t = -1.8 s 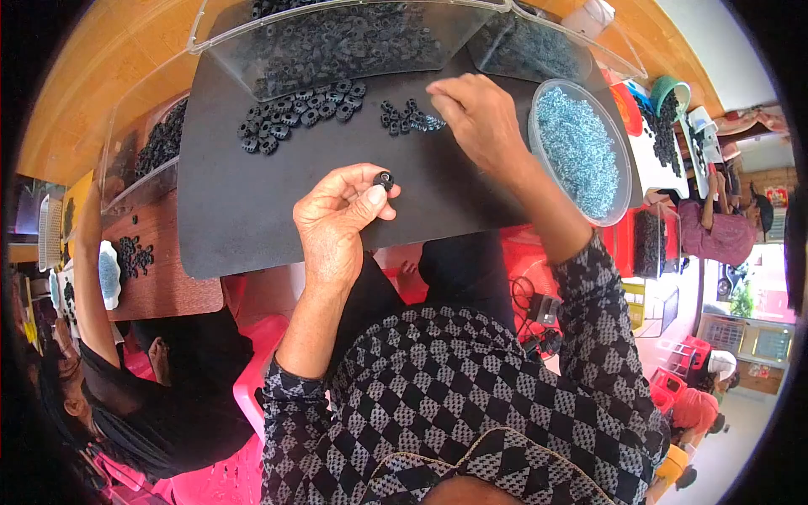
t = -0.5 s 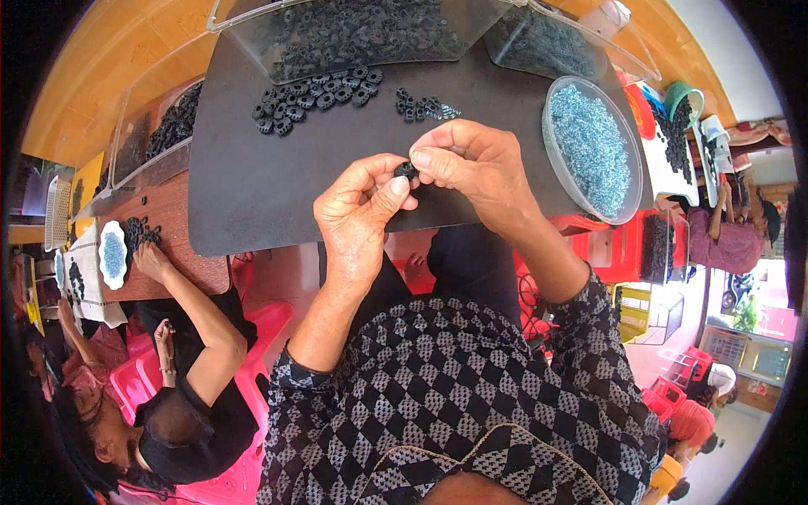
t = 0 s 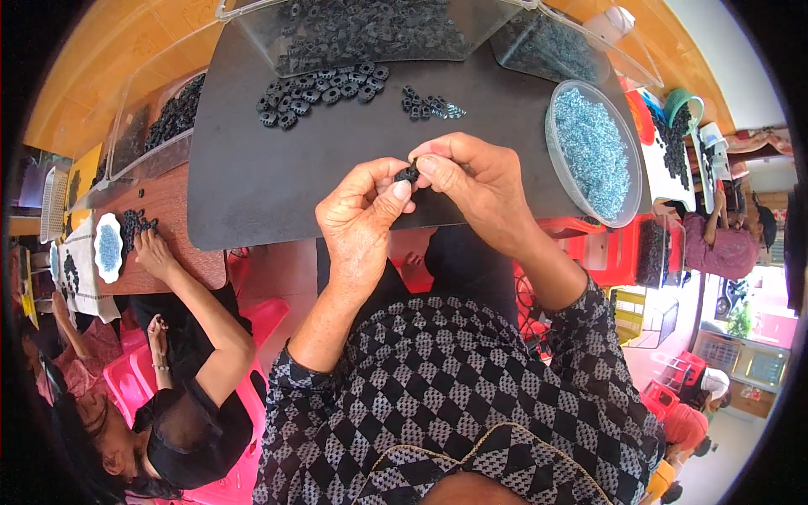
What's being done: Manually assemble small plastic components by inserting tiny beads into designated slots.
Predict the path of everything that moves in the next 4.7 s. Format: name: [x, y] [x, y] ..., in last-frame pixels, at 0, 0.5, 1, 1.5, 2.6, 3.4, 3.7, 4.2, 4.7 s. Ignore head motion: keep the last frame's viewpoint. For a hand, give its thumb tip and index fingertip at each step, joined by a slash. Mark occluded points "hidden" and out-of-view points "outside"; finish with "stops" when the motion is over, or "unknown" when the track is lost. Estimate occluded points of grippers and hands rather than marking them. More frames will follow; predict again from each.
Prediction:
black plastic wheel: [405, 177] [408, 183] [408, 189] [411, 194] [403, 188] [410, 194] [412, 197] stops
small black plastic insert: [414, 164] [418, 169] [418, 179] [424, 186] [416, 178] [422, 185] [423, 187] [421, 194] [424, 195]
left hand: [408, 182]/[405, 164] [409, 187]/[406, 170] [412, 195]/[404, 180] [415, 205]/[410, 185] [406, 195]/[407, 178] [414, 201]/[413, 185] [415, 205]/[414, 190] [416, 204]/[414, 190] [419, 210]/[411, 195]
right hand: [427, 162]/[422, 159] [432, 169]/[423, 162] [432, 180]/[422, 168] [435, 190]/[431, 178] [423, 184]/[425, 178] [430, 193]/[432, 185] [431, 196]/[448, 196] [435, 218]/[440, 206] [440, 220]/[444, 205]

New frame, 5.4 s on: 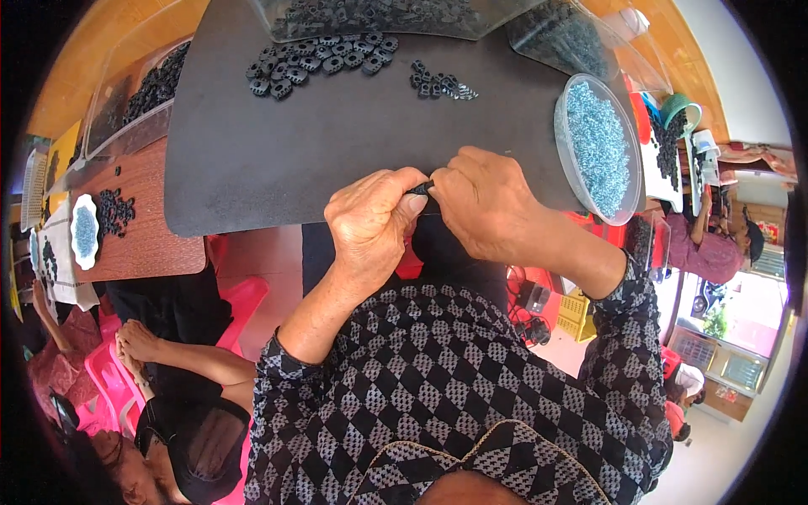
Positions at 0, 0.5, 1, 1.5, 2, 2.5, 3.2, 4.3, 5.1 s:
black plastic wheel: [418, 189] [419, 187] [416, 171] [419, 163] [418, 175] [411, 166] [503, 95] hidden hidden
black plastic wheel: [280, 88] [280, 88] [280, 88] [280, 88] [280, 88] [280, 88] [280, 88] hidden [341, 125]
small metal spring: hidden hidden hidden hidden hidden hidden hidden [467, 99] [439, 110]
left hand: [426, 196]/[419, 181] [423, 195]/[415, 180] [420, 179]/[413, 161] [419, 168]/[418, 155] [407, 173]/[411, 172] [400, 165]/[408, 173] [297, 122]/[290, 103] [313, 123]/[318, 103] [327, 128]/[333, 116]
right hand: [444, 211]/[450, 198] [447, 213]/[449, 198] [438, 186]/[430, 158] [421, 185]/[423, 143] [419, 191]/[434, 168] [417, 187]/[415, 137] [497, 113]/[507, 66] [470, 106]/[475, 100] [453, 126]/[462, 121]

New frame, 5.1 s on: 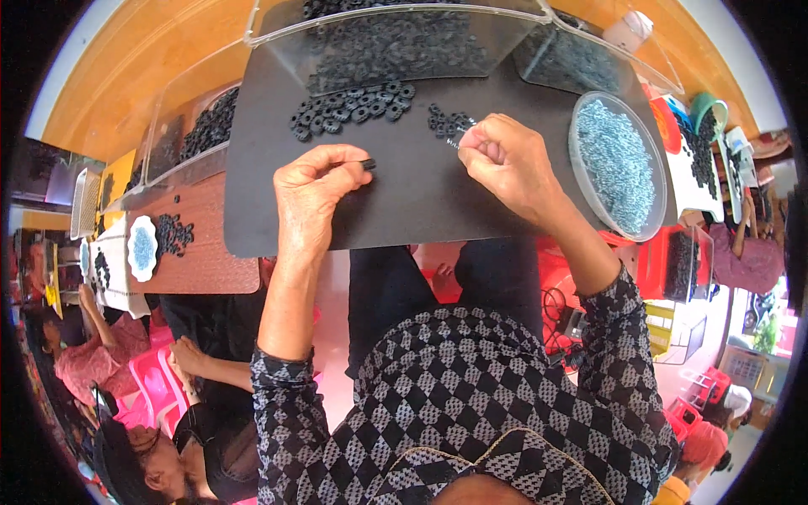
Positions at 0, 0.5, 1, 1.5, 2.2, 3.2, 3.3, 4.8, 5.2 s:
black plastic wheel: [367, 164] [389, 176] [394, 176] [408, 188] [410, 192] [401, 165] [401, 161] [412, 165] [410, 175]
small metal spring: [452, 144] [414, 160] [419, 175] [419, 189] hidden hidden hidden hidden hidden
left hand: [358, 167]/[363, 156] [386, 180]/[386, 166] [387, 185]/[388, 167] [414, 197]/[407, 180] [416, 199]/[411, 185] [406, 168]/[400, 157] [404, 165]/[398, 154] [411, 170]/[408, 157] [414, 180]/[411, 166]
right hand: [466, 158]/[473, 152] [428, 165]/[433, 160] [435, 186]/[439, 180] [435, 191]/[431, 194] [433, 185]/[441, 189] [454, 126]/[457, 121] [454, 123]/[457, 118] [433, 162]/[427, 148] [433, 173]/[428, 158]

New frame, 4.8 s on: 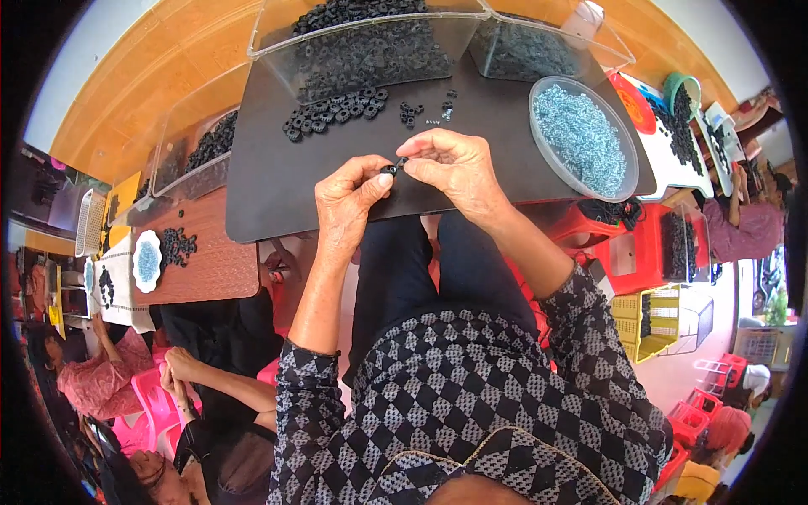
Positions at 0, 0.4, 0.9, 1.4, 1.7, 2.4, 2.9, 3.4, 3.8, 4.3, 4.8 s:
black plastic wheel: [389, 170] [387, 178] [395, 184] [398, 192] [397, 193] [391, 191] [397, 195] [400, 197] [403, 197] [403, 196] [394, 190]
small black plastic insert: [401, 162] [400, 171] [404, 175] [407, 182] [410, 177] [398, 180] [402, 183] hidden hidden hidden hidden
left hand: [389, 176]/[387, 165] [391, 183]/[389, 171] [399, 191]/[397, 180] [403, 199]/[398, 187] [402, 200]/[397, 187] [393, 197]/[392, 182] [402, 201]/[398, 192] [407, 207]/[398, 194] [408, 206]/[399, 192] [404, 202]/[399, 190] [397, 193]/[396, 182]
right hand: [408, 165]/[402, 153] [408, 175]/[403, 162] [412, 179]/[407, 165] [418, 183]/[411, 173] [420, 184]/[413, 180] [408, 183]/[407, 178] [413, 183]/[424, 180] [424, 201]/[432, 194] [427, 205]/[424, 196] [422, 208]/[416, 187] [411, 213]/[407, 188]

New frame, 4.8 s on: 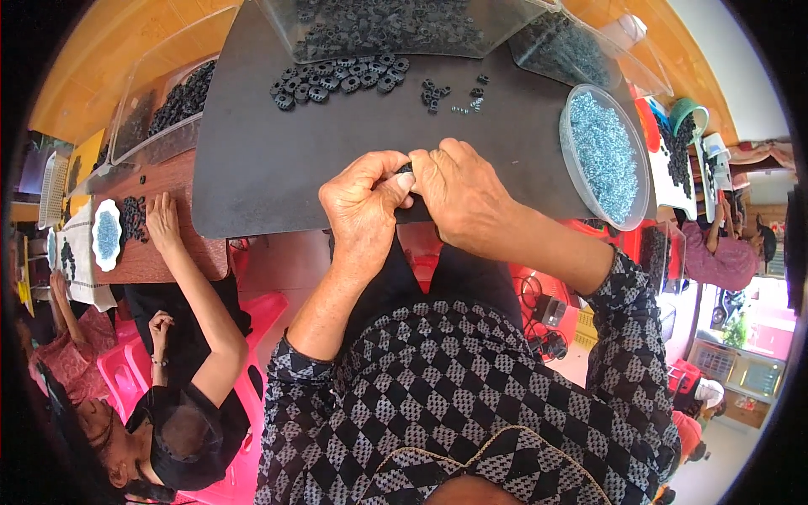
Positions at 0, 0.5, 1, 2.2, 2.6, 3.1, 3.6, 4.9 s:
black plastic wheel: [284, 101] [284, 101] [284, 101] [283, 114] [300, 126] [326, 145] [399, 155] [413, 165]
small metal spring: [460, 110] [460, 110] [460, 110] [460, 110] [460, 110] [460, 110] [456, 116] [423, 159]
left hand: [408, 175]/[408, 162] [404, 157]/[406, 153] [407, 164]/[416, 168] [281, 122]/[276, 106] [293, 128]/[294, 118] [314, 153]/[316, 134] [397, 166]/[393, 147] [414, 176]/[406, 156]
right hand: [420, 198]/[421, 171] [411, 181]/[414, 138] [419, 186]/[430, 169] outside [508, 80]/[507, 70] [484, 96]/[486, 89] [456, 119]/[461, 113] [428, 165]/[427, 155]

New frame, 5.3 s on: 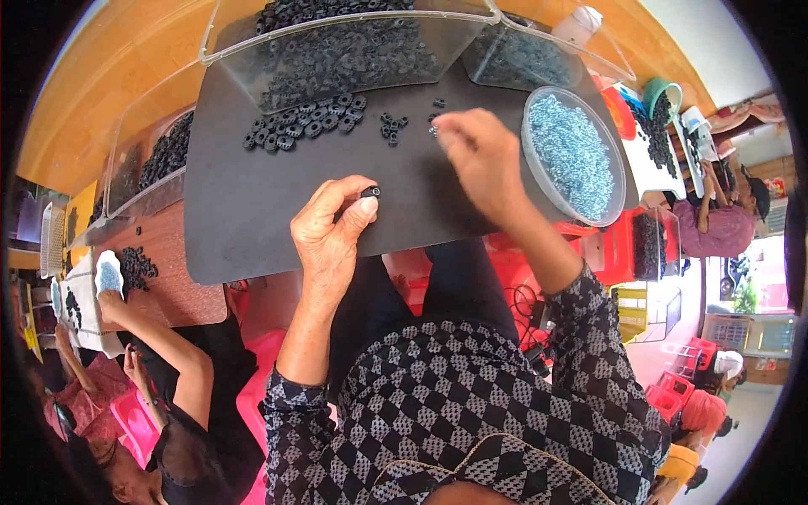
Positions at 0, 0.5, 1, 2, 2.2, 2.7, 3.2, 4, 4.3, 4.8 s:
small black plastic insert: [439, 104] [438, 97] [427, 116] [364, 173] [365, 175] [371, 181] [376, 183] [382, 185] [385, 191] [377, 195]
right hand: [447, 136]/[444, 126] [445, 96]/[443, 92] [436, 119]/[432, 108] [374, 170]/[372, 165] [376, 174]/[374, 169] [385, 183]/[379, 171] [387, 190]/[386, 179] [398, 196]/[403, 188] [396, 201]/[407, 192] [392, 212]/[393, 201]

